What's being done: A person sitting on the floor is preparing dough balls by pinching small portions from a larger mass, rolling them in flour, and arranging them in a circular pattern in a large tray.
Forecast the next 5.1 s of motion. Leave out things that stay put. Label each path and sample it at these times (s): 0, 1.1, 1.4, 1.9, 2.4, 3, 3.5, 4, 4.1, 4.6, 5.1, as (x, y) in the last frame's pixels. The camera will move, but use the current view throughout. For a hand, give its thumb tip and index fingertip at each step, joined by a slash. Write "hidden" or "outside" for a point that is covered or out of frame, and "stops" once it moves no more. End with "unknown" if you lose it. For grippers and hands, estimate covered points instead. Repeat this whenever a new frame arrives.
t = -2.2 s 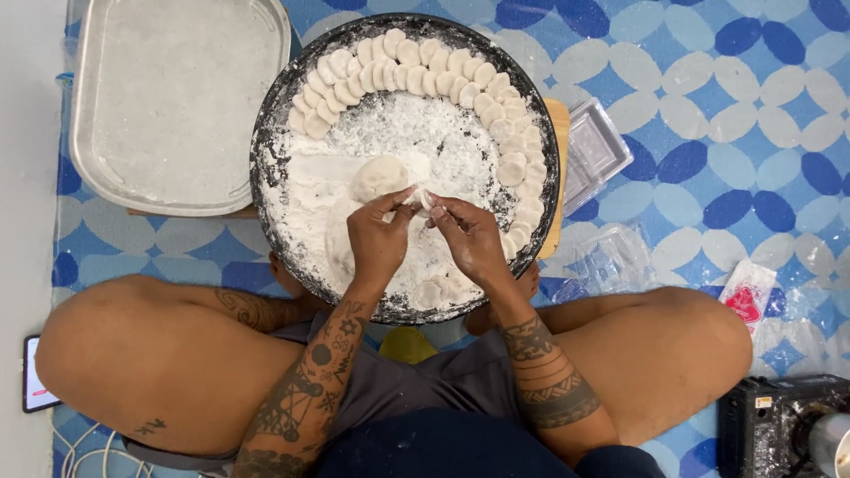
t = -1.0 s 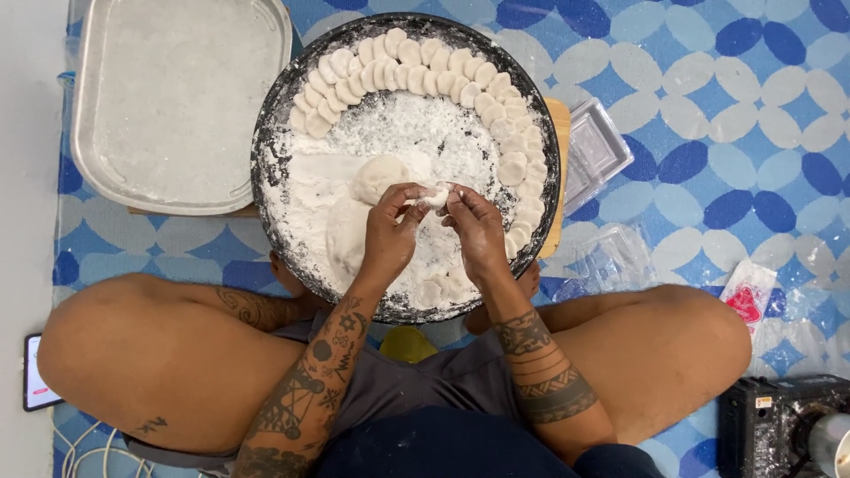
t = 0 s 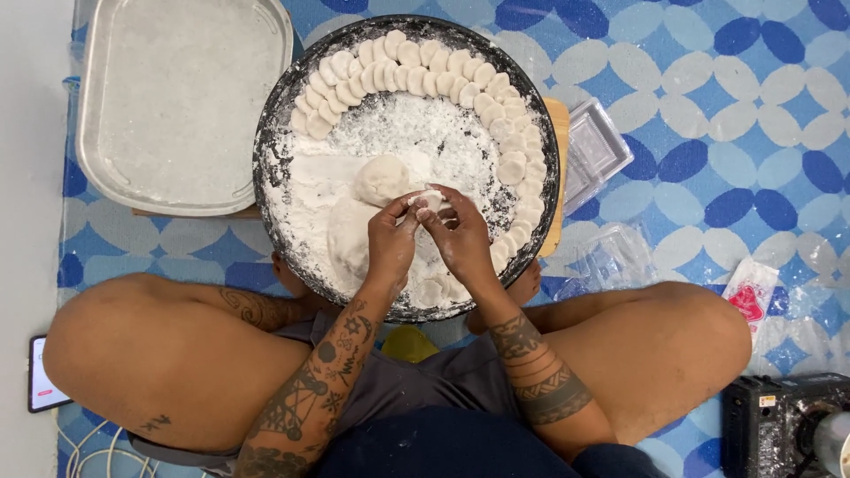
left hand: (426, 205)/(426, 193) (422, 196)/(413, 188) (427, 202)/(420, 194) (427, 206)/(423, 201) (431, 209)/(429, 202) (417, 200)/(428, 198) (421, 200)/(423, 196) (427, 201)/(428, 204) stops
right hand: (420, 213)/(432, 186) (451, 195)/(450, 184) (446, 201)/(440, 195) (444, 199)/(441, 193) (441, 203)/(447, 185) (431, 214)/(430, 187) (442, 203)/(437, 192) (434, 210)/(439, 187) (435, 210)/(437, 186) (437, 204)/(434, 183) (423, 219)/(427, 183)

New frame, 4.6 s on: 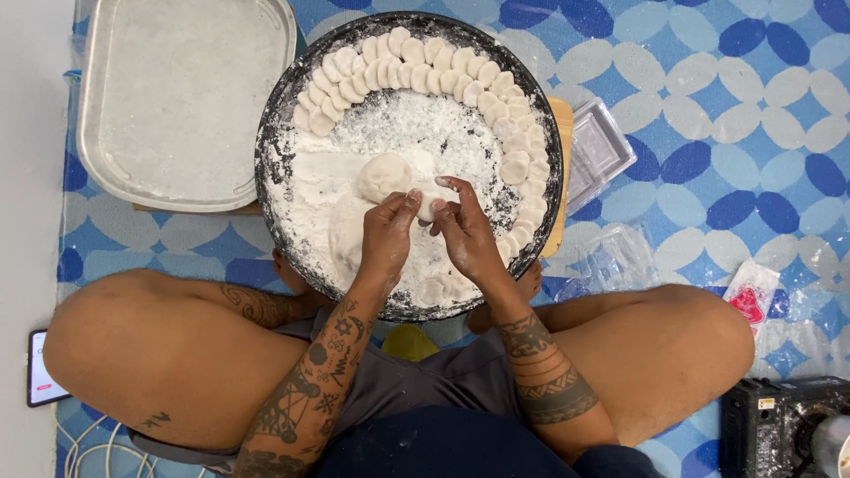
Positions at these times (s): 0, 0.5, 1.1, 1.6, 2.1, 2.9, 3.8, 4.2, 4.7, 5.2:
small flattened dough piece: (428, 206) (430, 211) (436, 198) (442, 204) (438, 199) (441, 205) (520, 174) (517, 177) stops
left hand: (418, 193)/(428, 212) (424, 195)/(430, 208) (425, 201)/(422, 190) (431, 211)/(434, 195) (424, 203)/(424, 193) (434, 210)/(427, 183) (401, 199)/(390, 179) (379, 200)/(380, 178) (381, 198)/(376, 177) (381, 203)/(386, 179)
right hand: (440, 203)/(437, 182) (426, 218)/(430, 182) (446, 201)/(437, 193) (445, 203)/(436, 205) (438, 204)/(440, 197) (455, 194)/(444, 202) (506, 184)/(518, 175) (479, 185)/(488, 175) (398, 201)/(407, 177) (399, 199)/(396, 186)

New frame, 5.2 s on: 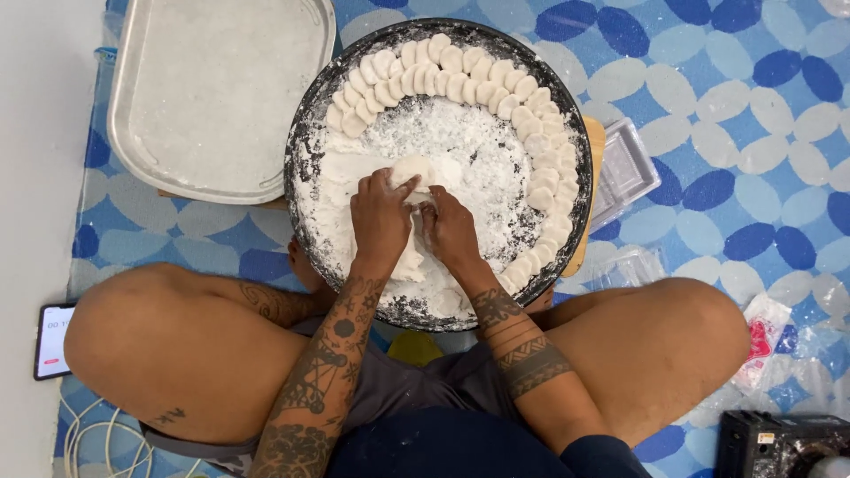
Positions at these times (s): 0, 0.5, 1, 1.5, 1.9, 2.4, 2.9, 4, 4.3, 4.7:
small dough piece: hidden (426, 214) (445, 251) (447, 214) (428, 208) (445, 249) (495, 221) (488, 216) (483, 217) (456, 217)
left hand: (408, 208)/(415, 185) (403, 205)/(411, 188) (403, 200)/(411, 185) (415, 212)/(414, 192) (411, 214)/(414, 196) (409, 199)/(401, 183) (494, 239)/(495, 209) (348, 169)/(344, 160) (344, 191)/(343, 187) (448, 212)/(447, 204)
right hand: (426, 206)/(425, 192) (431, 224)/(428, 214) (444, 258)/(441, 251) (443, 224)/(447, 200) (425, 217)/(430, 197) (430, 260)/(437, 251) (501, 221)/(513, 220) (488, 215)/(483, 208) (482, 214)/(477, 210) (460, 229)/(467, 201)

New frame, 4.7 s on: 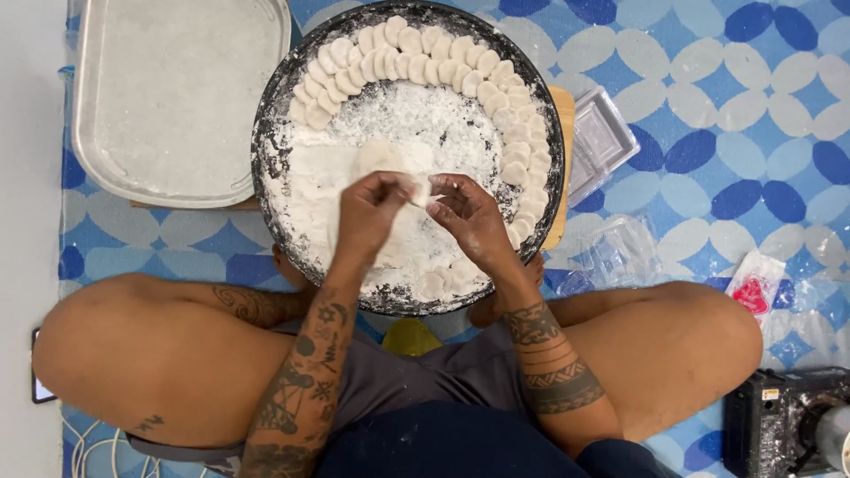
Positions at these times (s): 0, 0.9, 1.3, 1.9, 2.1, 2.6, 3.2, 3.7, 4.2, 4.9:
small dough piece: (422, 197) (443, 195) (443, 201) (442, 197) (443, 195) (448, 181) (396, 177) (405, 188) (467, 198) (451, 218)
left hand: (414, 192)/(411, 184) (439, 200)/(434, 178) (447, 209)/(440, 188) (442, 205)/(439, 193) (427, 198)/(428, 174) (378, 184)/(377, 168) (384, 195)/(379, 176) (376, 184)/(374, 176) (381, 181)/(376, 174) (383, 186)/(378, 175)
right hand: (428, 207)/(433, 179) (457, 191)/(451, 184) (457, 190)/(455, 200) (449, 197)/(445, 194) (451, 196)/(445, 189) (441, 180)/(443, 181) (397, 182)/(398, 166) (411, 196)/(406, 190) (461, 205)/(456, 191) (447, 230)/(444, 225)

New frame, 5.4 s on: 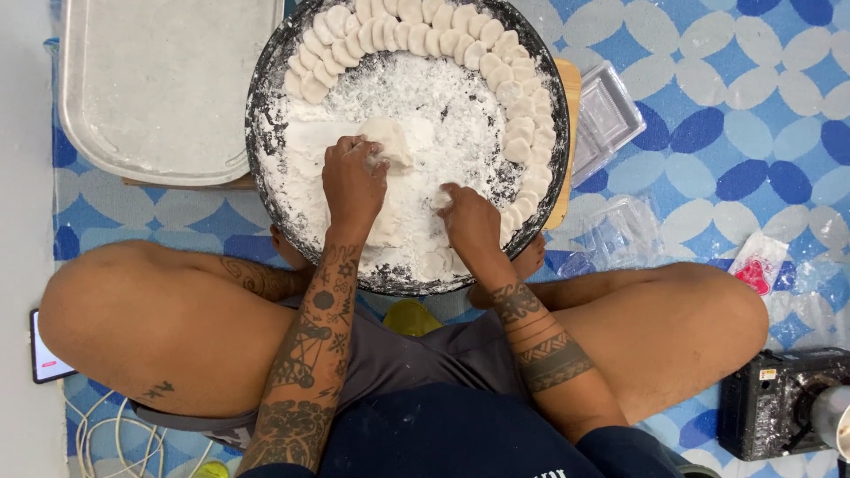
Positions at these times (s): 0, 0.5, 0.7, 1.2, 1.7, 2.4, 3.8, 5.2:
small dough piece: (442, 200) (442, 201) (444, 198) (489, 165) (457, 168) (444, 172) (453, 171) (463, 156)
left hand: (382, 164)/(376, 152) (380, 164)/(375, 152) (382, 162)/(376, 152) (382, 159)/(376, 148) (452, 188)/(451, 165) (441, 181)/(436, 171) (452, 182)/(446, 164) (445, 172)/(438, 154)
right hand: (445, 212)/(445, 196) (434, 214)/(446, 198) (433, 209)/(446, 193) (483, 170)/(495, 163) (469, 168)/(469, 150) (443, 178)/(454, 171) (460, 175)/(456, 171) (477, 157)/(478, 149)

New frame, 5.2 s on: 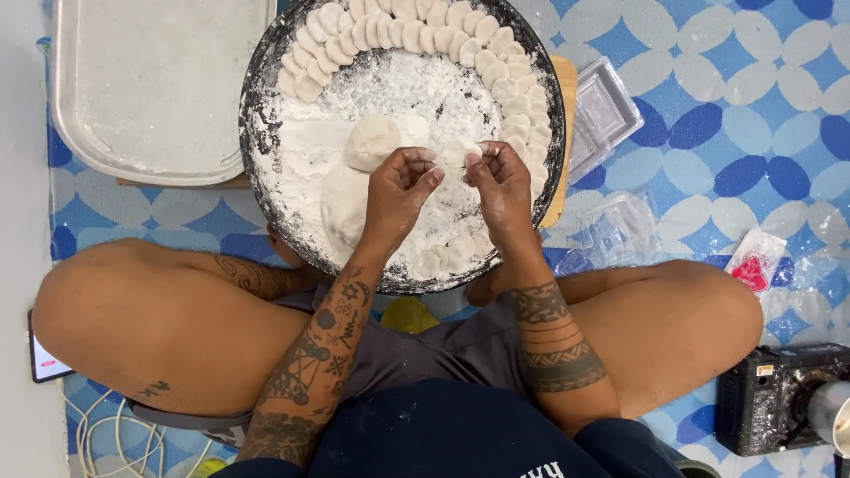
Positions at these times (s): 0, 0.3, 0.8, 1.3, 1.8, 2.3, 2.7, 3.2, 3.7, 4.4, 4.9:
small dough piece: (458, 155) (446, 156) (446, 157) (444, 165) (452, 163) (444, 178) (452, 172) (442, 168) (451, 171) (443, 171) (442, 172)
left hand: (440, 171)/(434, 153) (437, 172)/(428, 150) (440, 165)/(431, 154) (438, 172)/(430, 161) (436, 168)/(436, 154) (434, 169)/(436, 163) (452, 186)/(447, 165) (441, 176)/(438, 157) (451, 186)/(441, 162) (435, 175)/(434, 160) (445, 182)/(439, 160)
right hand: (472, 156)/(474, 148) (457, 167)/(458, 143) (449, 171)/(460, 152) (442, 170)/(443, 162) (451, 168)/(457, 150) (452, 178)/(456, 153) (458, 175)/(464, 149) (449, 169)/(452, 162) (466, 157)/(458, 169) (453, 167)/(455, 145) (456, 168)/(448, 172)

